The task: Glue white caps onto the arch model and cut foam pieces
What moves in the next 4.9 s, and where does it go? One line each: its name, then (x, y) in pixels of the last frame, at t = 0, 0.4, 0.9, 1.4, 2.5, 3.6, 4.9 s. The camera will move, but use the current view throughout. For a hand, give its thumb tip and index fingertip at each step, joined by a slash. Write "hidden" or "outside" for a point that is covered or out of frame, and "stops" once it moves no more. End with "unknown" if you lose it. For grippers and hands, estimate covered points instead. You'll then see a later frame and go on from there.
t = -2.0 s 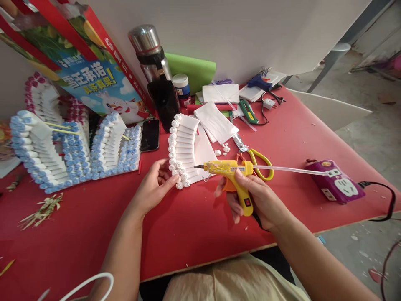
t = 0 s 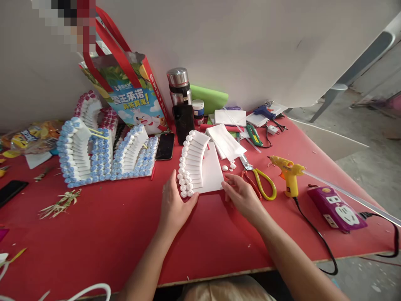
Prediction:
white foam arch model: (198, 164) (196, 162) (198, 155) (200, 164) (201, 159) (199, 157) (197, 163)
left hand: (196, 192)/(176, 170) (187, 192)/(173, 172) (183, 186)/(172, 168) (180, 186)/(177, 169) (185, 186)/(180, 168) (190, 184)/(183, 169) (183, 177)/(180, 183)
right hand: (222, 181)/(222, 180) (211, 185)/(211, 195) (216, 190)/(214, 196) (226, 179)/(219, 176) (228, 178)/(221, 173) (227, 182)/(222, 170) (224, 186)/(218, 173)

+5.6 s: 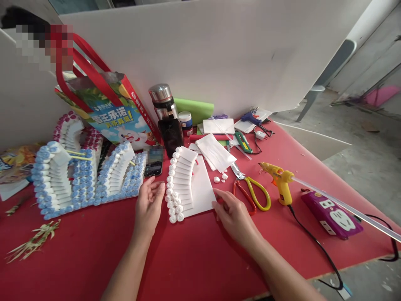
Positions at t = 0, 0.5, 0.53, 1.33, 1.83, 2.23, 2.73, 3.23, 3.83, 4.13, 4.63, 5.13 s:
yellow hot glue gun: (280, 176) (280, 176) (280, 176) (280, 176) (253, 178) (220, 173) (217, 181) (217, 189) (213, 194) stops
small white cap: (224, 176) (224, 176) (224, 176) (203, 184) (185, 191) (169, 180) (168, 182) (174, 180) (178, 182) stops
left hand: (164, 186)/(157, 177) (162, 195)/(160, 185) (166, 196)/(166, 187) (225, 177)/(229, 180) (184, 198)/(185, 185) (168, 186)/(167, 175) (170, 188)/(171, 179) (173, 187)/(172, 178) stops
right hand: (215, 202)/(212, 193) (250, 213)/(258, 226) (258, 213)/(263, 224) (276, 187)/(279, 192) (248, 196)/(245, 189) (215, 181)/(210, 179) (210, 185)/(208, 197) (209, 194)/(207, 202) (206, 196)/(211, 213) stops

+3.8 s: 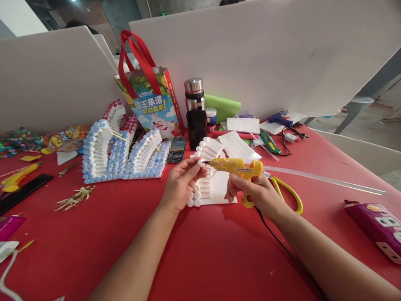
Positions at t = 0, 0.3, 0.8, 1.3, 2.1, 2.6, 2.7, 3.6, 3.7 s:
yellow hot glue gun: (242, 170) (242, 169) (242, 168) (242, 169) (243, 167) (243, 168) (243, 168) (260, 161) (288, 166)
right hand: (231, 176)/(234, 195) (231, 176)/(236, 193) (231, 175)/(236, 193) (230, 176)/(237, 194) (232, 174)/(239, 191) (232, 175)/(239, 192) (232, 175)/(240, 193) (248, 167)/(244, 176) (272, 168)/(268, 173)

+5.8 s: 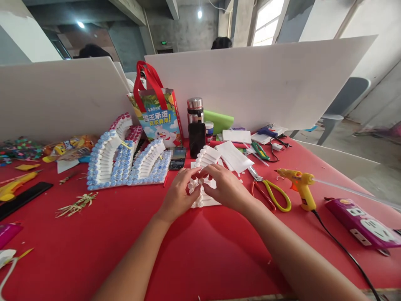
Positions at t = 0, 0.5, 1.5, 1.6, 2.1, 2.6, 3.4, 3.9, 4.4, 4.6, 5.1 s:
left hand: (200, 185)/(203, 169) (199, 184)/(204, 168) (195, 178)/(193, 172) (196, 178)/(194, 172) (195, 177)/(194, 173) (196, 177)/(194, 174) (197, 180)/(196, 173) (197, 179)/(195, 173) (200, 181)/(196, 175) (200, 180)/(196, 175) (197, 176)/(198, 176)
right hand: (207, 184)/(201, 178) (206, 184)/(205, 181) (207, 180)/(205, 178) (207, 180)/(205, 178) (206, 182)/(204, 180) (205, 182)/(203, 180) (203, 182)/(202, 181) (206, 179)/(203, 177) (210, 176)/(205, 177) (208, 179)/(204, 178) (206, 178)/(204, 177)

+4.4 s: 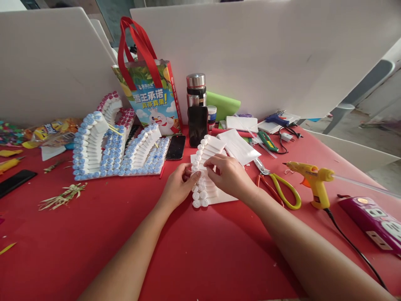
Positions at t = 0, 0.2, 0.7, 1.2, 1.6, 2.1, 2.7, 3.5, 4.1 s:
yellow hot glue gun: (314, 176) (314, 176) (314, 176) (314, 176) (314, 176) (314, 176) (314, 176) (332, 168) (256, 159)
small white cap: (240, 170) (240, 170) (240, 170) (240, 170) (240, 170) (240, 170) (222, 163) (191, 153) (197, 156)
left hand: (200, 174)/(195, 166) (200, 173)/(195, 166) (196, 168)/(197, 168) (196, 168)/(196, 167) (197, 169)/(196, 167) (199, 167)/(192, 161) (241, 169)/(242, 172) (190, 156)/(189, 148) (196, 160)/(197, 152)
right hand: (211, 169)/(206, 169) (209, 172)/(204, 170) (207, 170)/(205, 169) (204, 173)/(204, 173) (227, 166)/(227, 174) (287, 191)/(298, 207) (330, 202)/(340, 199) (310, 180)/(306, 175) (246, 165)/(237, 174)

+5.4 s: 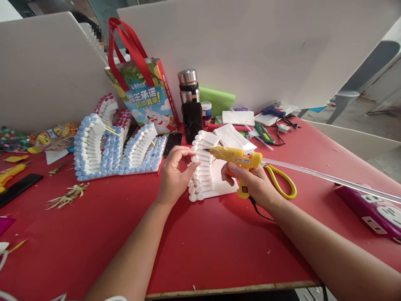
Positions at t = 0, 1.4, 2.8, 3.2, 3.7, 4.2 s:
right hand: (231, 165)/(228, 176) (229, 168)/(229, 179) (228, 165)/(236, 184) stops

